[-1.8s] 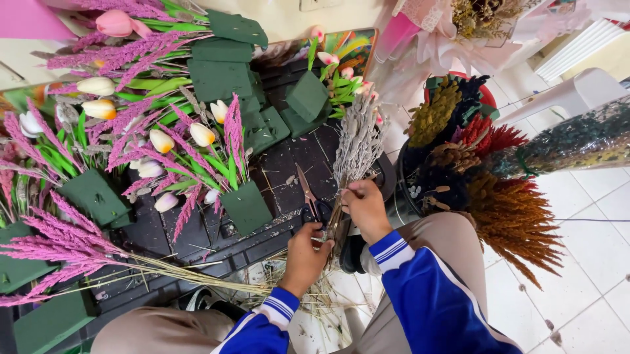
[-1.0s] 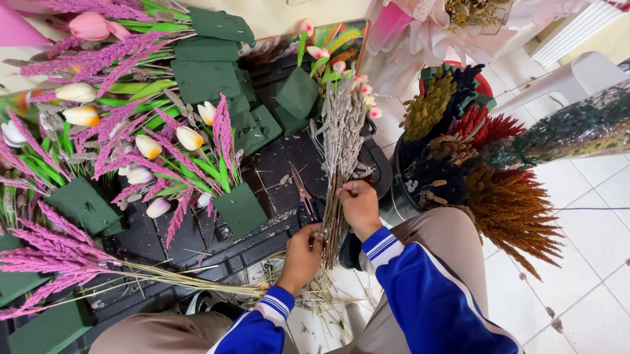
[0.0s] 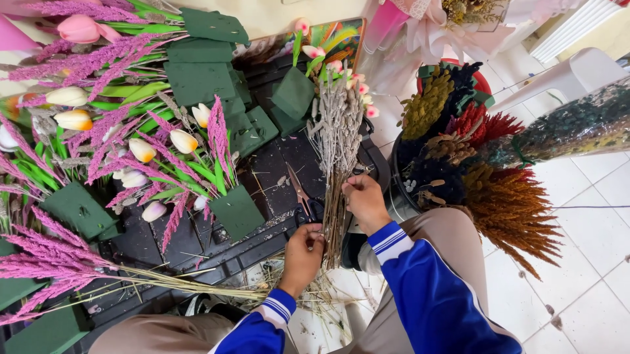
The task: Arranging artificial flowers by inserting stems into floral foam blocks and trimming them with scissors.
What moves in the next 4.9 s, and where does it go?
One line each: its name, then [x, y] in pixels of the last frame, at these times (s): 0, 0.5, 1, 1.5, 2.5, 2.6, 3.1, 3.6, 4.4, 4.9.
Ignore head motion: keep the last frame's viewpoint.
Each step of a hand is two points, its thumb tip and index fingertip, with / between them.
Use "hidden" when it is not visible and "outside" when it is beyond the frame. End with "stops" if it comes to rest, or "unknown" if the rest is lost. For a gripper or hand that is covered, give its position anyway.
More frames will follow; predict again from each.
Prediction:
large bundle of grey dried grass: [338, 160] [339, 161] [341, 162] [340, 163] [339, 164] [341, 163] [340, 163] [344, 164] [346, 159] [356, 159]
left hand: [320, 239]/[321, 228] [323, 242]/[323, 231] [328, 242]/[323, 229] [326, 244]/[324, 230] [323, 240]/[324, 229] [329, 243]/[325, 229] [328, 246]/[329, 233] [317, 251]/[320, 241] [300, 246]/[304, 237] [286, 239]/[292, 227]
right hand: [345, 185]/[347, 184] [335, 186]/[339, 182] [340, 186]/[344, 185] [336, 195]/[340, 188] [345, 196]/[339, 189] [344, 195]/[342, 189] [330, 193]/[336, 191] [338, 187]/[342, 192] [342, 170]/[349, 167] [361, 164]/[355, 161]

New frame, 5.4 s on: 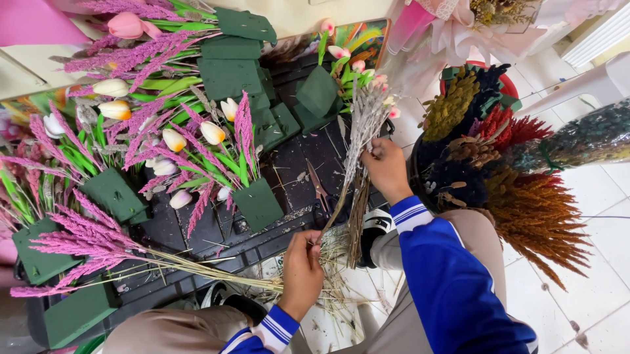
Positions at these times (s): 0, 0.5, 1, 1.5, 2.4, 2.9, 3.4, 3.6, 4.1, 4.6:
large bundle of grey dried grass: [366, 162] [363, 164] [367, 161] [359, 161] [365, 157] [353, 167] [354, 165] [363, 164] stops
small bunch of grey dried grass: [351, 163] [341, 164] [325, 150] [306, 142] [328, 145] [332, 149] [330, 145] [327, 141] [324, 134] [316, 132]
left hand: [313, 247]/[318, 237] [304, 253]/[311, 242] [276, 237]/[284, 229] [260, 226]/[268, 216] [279, 223]/[287, 212] [277, 226]/[282, 215] [272, 222]/[276, 211] [274, 224]/[277, 212] [294, 226]/[292, 216] [317, 231]/[304, 219]
right hand: [366, 153]/[369, 157] [363, 144]/[369, 153] [380, 143]/[379, 139] [366, 148]/[376, 131] [346, 135]/[348, 124] [351, 137]/[340, 118] [341, 208]/[331, 191] [345, 208]/[347, 191] [335, 181]/[331, 181] [307, 181]/[306, 183]

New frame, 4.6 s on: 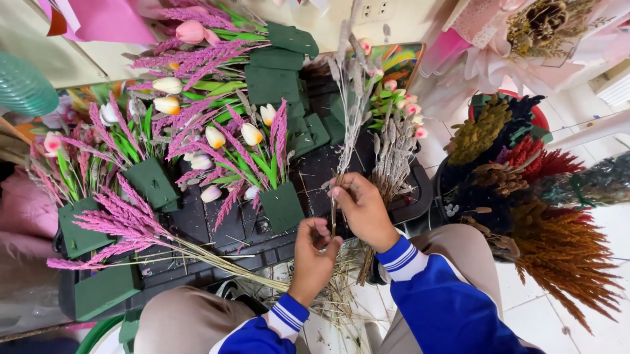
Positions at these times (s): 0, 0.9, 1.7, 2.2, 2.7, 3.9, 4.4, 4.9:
small bunch of grey dried grass: [348, 143] [318, 163] [309, 157] [313, 156] [282, 148] [356, 145] [354, 156] [354, 156]
single grey dried grass sprig: hidden hidden [352, 177] [345, 158] [391, 268] [383, 173] [311, 169] [281, 184]
left hand: [338, 238]/[327, 225] [317, 212]/[320, 211] [308, 206]/[311, 205] [317, 206]/[312, 204] [296, 187]/[295, 186] [356, 173]/[350, 171] [329, 188]/[330, 180] [293, 195]/[295, 188]
right hand: [336, 188]/[334, 190] [326, 196]/[321, 194] [338, 195]/[331, 195] [321, 215]/[321, 211] [325, 226]/[326, 228] [388, 180]/[384, 172] [337, 209]/[332, 201] [336, 225]/[347, 210]

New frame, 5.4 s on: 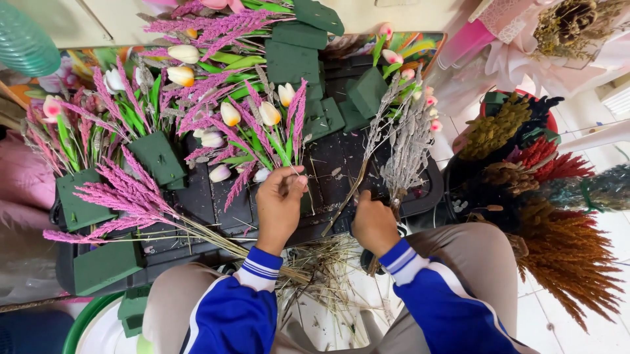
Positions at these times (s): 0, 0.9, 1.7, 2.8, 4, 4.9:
single grey dried grass sprig: [294, 167] [314, 169] [314, 175] [294, 170] [240, 177] [202, 165]
dark-handled scissors: [356, 196] [352, 238] [355, 241] [356, 240] [341, 189] hidden
foam block with white tulips and pink sprigs: [281, 157] [281, 157] [281, 157] [281, 157] [281, 157] [293, 164]
left hand: [301, 179]/[302, 169] [325, 188]/[325, 189] [328, 191]/[329, 193] [331, 188]/[331, 189] [269, 190]/[272, 185] [214, 172]/[215, 162]
right hand: [355, 222]/[363, 205] [354, 264]/[353, 245] [356, 261]/[353, 245] [359, 249]/[348, 253] [335, 209]/[343, 195] [308, 200]/[305, 173]

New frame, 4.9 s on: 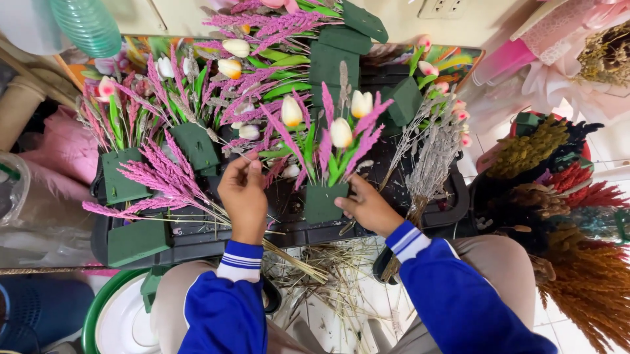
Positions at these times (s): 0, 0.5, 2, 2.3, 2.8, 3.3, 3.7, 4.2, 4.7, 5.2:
foam block with white tulips and pink sprigs: [327, 162] [332, 181] [328, 185] [327, 184] [327, 184] [327, 183] [328, 183] [327, 183] [329, 181] [333, 171]
left hand: [254, 162]/[256, 153] [309, 179]/[312, 180] [316, 166]/[320, 162] [314, 166]/[317, 161] [315, 166]/[319, 160] [313, 167]/[316, 160] [309, 167]/[313, 159] [309, 168]/[313, 159] [310, 169]/[314, 159] [315, 171]/[320, 160]
right hand: [337, 200]/[336, 173] [349, 222]/[347, 191] [340, 226]/[338, 201] [340, 226]/[338, 200] [340, 226]/[334, 204] [340, 224]/[336, 199] [341, 224]/[335, 200] [340, 226]/[336, 203] [342, 226]/[336, 204] [344, 217]/[343, 202]

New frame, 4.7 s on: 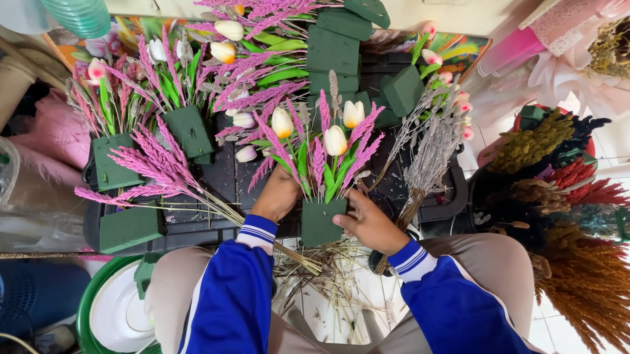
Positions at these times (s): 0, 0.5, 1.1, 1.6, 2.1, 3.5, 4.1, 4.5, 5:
single grey dried grass sprig: hidden hidden [380, 107] [353, 145] [367, 141] [379, 167] [338, 197] [369, 167] [377, 173]
foam block with white tulips and pink sprigs: [324, 172] [328, 161] [329, 157] [331, 158] [341, 164] [326, 170] [318, 171] stops
left hand: [304, 158]/[309, 149] [310, 160]/[316, 150] [354, 202]/[335, 170] [343, 204]/[344, 193] [349, 215]/[351, 203] [335, 201]/[322, 200] [335, 196]/[339, 195] [345, 201]/[346, 202] [348, 197]/[351, 202]
right hand: [336, 218]/[330, 195] [338, 209]/[338, 193] [335, 207]/[347, 190] [361, 178]/[364, 167] [366, 173]/[365, 175] [371, 184]/[368, 184] [344, 206]/[343, 205] [357, 189]/[354, 187] [358, 185]/[355, 194]

